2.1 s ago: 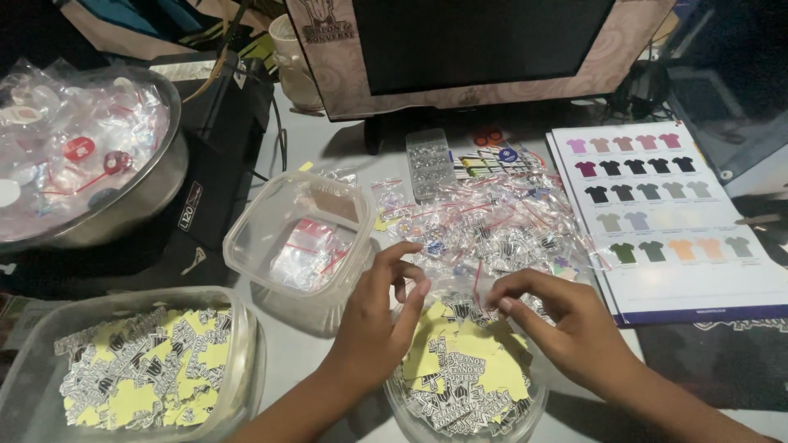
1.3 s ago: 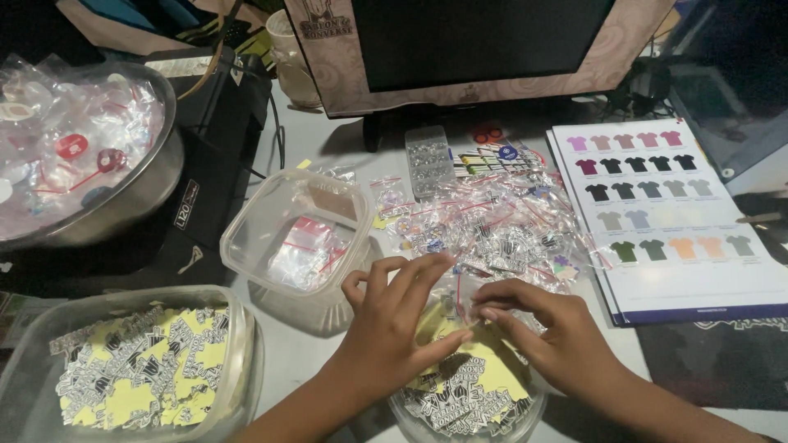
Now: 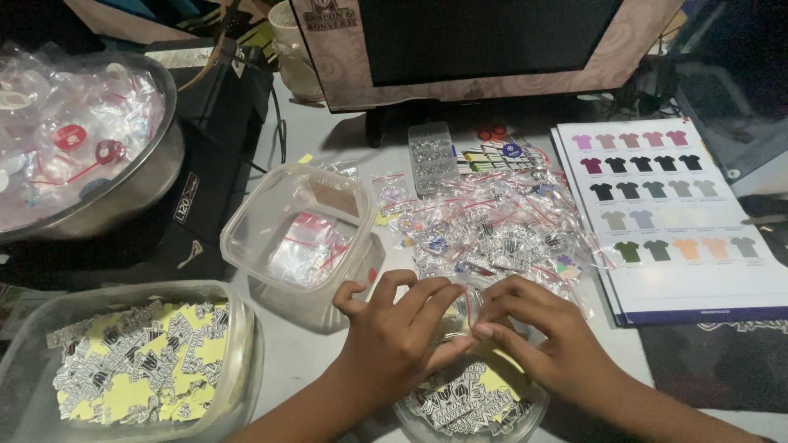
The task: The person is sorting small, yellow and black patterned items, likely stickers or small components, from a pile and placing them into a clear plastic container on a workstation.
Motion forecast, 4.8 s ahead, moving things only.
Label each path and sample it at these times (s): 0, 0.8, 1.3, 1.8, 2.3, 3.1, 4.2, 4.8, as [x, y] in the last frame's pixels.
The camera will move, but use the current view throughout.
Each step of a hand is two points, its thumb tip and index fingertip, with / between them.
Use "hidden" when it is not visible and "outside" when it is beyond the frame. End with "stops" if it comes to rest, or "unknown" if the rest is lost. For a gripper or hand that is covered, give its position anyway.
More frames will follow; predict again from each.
small clear zip bag with red seal: [458, 314] [444, 314] [432, 358] [427, 351] [422, 350] [434, 349] [450, 332] [453, 333]
black and white logo sticker: hidden hidden hidden hidden [469, 311] [472, 304] [473, 323] [475, 331]
left hand: [473, 331]/[458, 289] [468, 335]/[449, 286] [461, 377]/[439, 329] [452, 366]/[431, 327] [449, 362]/[425, 327] [465, 366]/[435, 321] [474, 353]/[455, 312] [470, 352]/[456, 314]
right hand: [480, 330]/[482, 328] [501, 310]/[497, 302] [482, 349]/[483, 344] [470, 346]/[467, 326] [474, 329]/[479, 325] [479, 310]/[457, 259] [481, 329]/[471, 291] [485, 335]/[462, 289]

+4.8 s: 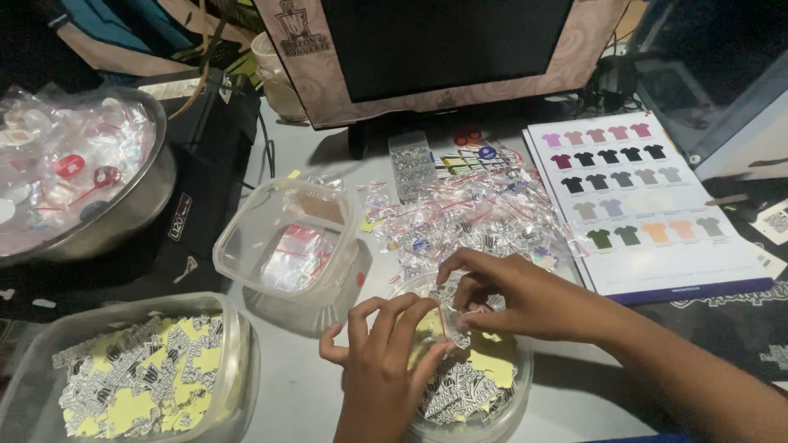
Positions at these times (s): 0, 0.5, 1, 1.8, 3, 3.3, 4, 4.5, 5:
small clear zip bag with red seal: [432, 325] [437, 328] [440, 329] [447, 332] [445, 342] [423, 323] [427, 329] [417, 337] [415, 339]
black and white logo sticker: [452, 321] [449, 326] [450, 327] [455, 332] [446, 342] [415, 323] [419, 341] [414, 350] [411, 349]
left hand: [450, 343]/[433, 307] [457, 347]/[437, 306] [460, 350]/[439, 311] [462, 353]/[445, 311] [476, 366]/[449, 318] [417, 331]/[405, 297] [460, 349]/[422, 297] [447, 341]/[418, 306] [445, 342]/[418, 307]
right hand: [461, 325]/[438, 284] [453, 314]/[441, 315] [456, 317]/[447, 320] [456, 326]/[447, 326] [439, 341]/[459, 331] [442, 321]/[445, 314] [441, 325]/[434, 300] [471, 354]/[470, 312] [454, 350]/[471, 319]

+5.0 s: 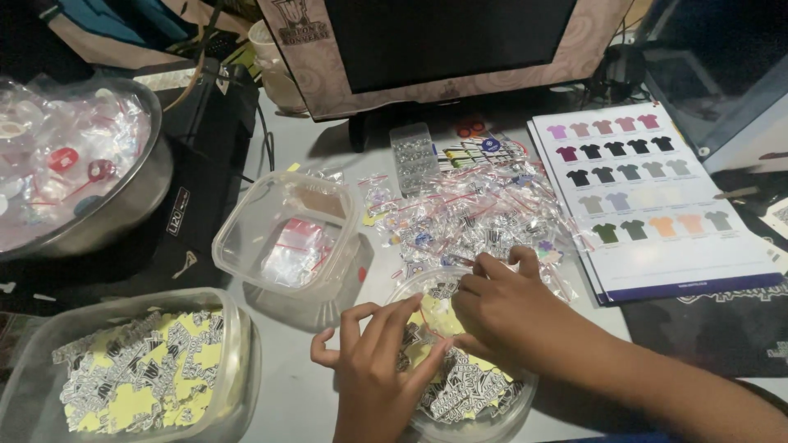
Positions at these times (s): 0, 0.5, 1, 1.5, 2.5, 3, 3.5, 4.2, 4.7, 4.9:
small clear zip bag with red seal: [419, 335] [418, 332] [419, 334] [434, 336] [443, 336] [426, 315] [422, 339] [431, 341] stops
black and white logo sticker: hidden [451, 290] [445, 315] [451, 310] [452, 328] [419, 312] [408, 340] [417, 340] stops
left hand: [448, 338]/[421, 302] [446, 337]/[419, 302] [448, 339]/[427, 301] [456, 345]/[440, 306] [462, 350]/[447, 312] [424, 327]/[389, 283] [419, 341]/[391, 297] [436, 351]/[414, 307] [439, 354]/[425, 323] [434, 353]/[423, 321]
right hand: [458, 345]/[475, 314] [458, 285]/[451, 287] [448, 324]/[439, 303] [459, 331]/[432, 292] [452, 331]/[458, 330] [445, 319]/[446, 315] [441, 336]/[439, 331] [439, 331]/[474, 331] [441, 335]/[456, 334] [441, 337]/[451, 338]

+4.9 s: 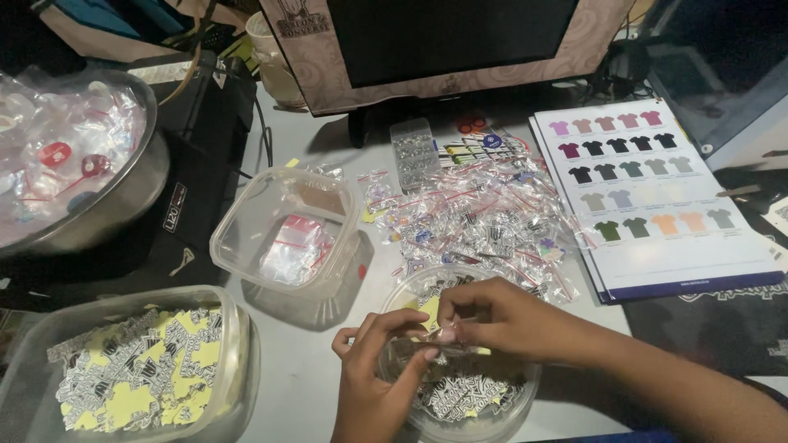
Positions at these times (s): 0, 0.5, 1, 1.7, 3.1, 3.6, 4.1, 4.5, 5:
small clear zip bag with red seal: [433, 341] [421, 330] [428, 335] [428, 340] [430, 345] [428, 337] [420, 335] stops
left hand: [436, 352]/[424, 320] [434, 350]/[410, 311] [413, 328]/[416, 314] [412, 336]/[392, 318] [424, 340]/[408, 315] [461, 345]/[428, 299] [442, 333]/[417, 303] stops
right hand: [443, 336]/[453, 337] [447, 329]/[453, 328] [442, 332]/[432, 316] [442, 333]/[436, 329] [448, 335]/[444, 332] [445, 331]/[438, 302] [470, 342]/[474, 312] [475, 286]/[459, 281] [452, 306]/[453, 296]

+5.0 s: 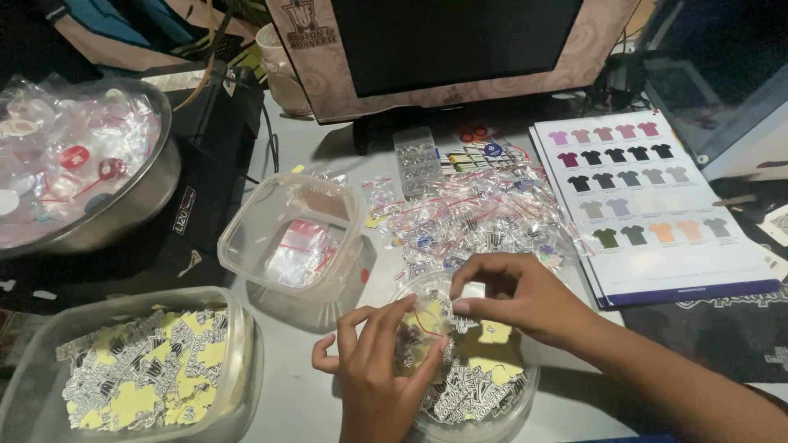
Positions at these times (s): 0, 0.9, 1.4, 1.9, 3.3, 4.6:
small clear zip bag with red seal: [419, 335] [433, 295] [438, 290] [440, 294] [447, 302] [443, 296]
black and white logo sticker: [461, 315] [471, 283] [459, 284] [454, 292] [448, 302] [443, 299]
left hand: [443, 335]/[415, 303] [453, 311]/[434, 275] [450, 303]/[443, 269] [446, 304]/[444, 268] [440, 304]/[444, 291] [433, 303]/[436, 266]
right hand: [451, 309]/[452, 299] [470, 277]/[464, 280] [464, 281]/[467, 290] [462, 292]/[461, 292] [450, 308]/[479, 307] [464, 289]/[461, 292]

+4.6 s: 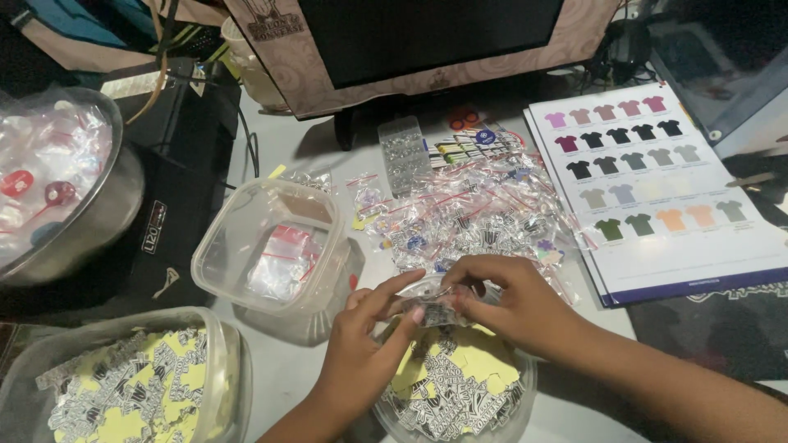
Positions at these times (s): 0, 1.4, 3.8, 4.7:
small clear zip bag with red seal: [430, 305] [439, 288] hidden hidden
square clear plastic tub of zip bags: [272, 253] [272, 253] [272, 253] [310, 281]
left hand: [419, 314]/[421, 273] [402, 303]/[399, 291] [293, 438]/outside [290, 380]/[303, 379]
right hand: [452, 297]/[449, 300] [471, 257]/[458, 260] [314, 277]/[289, 269] [333, 294]/[319, 284]

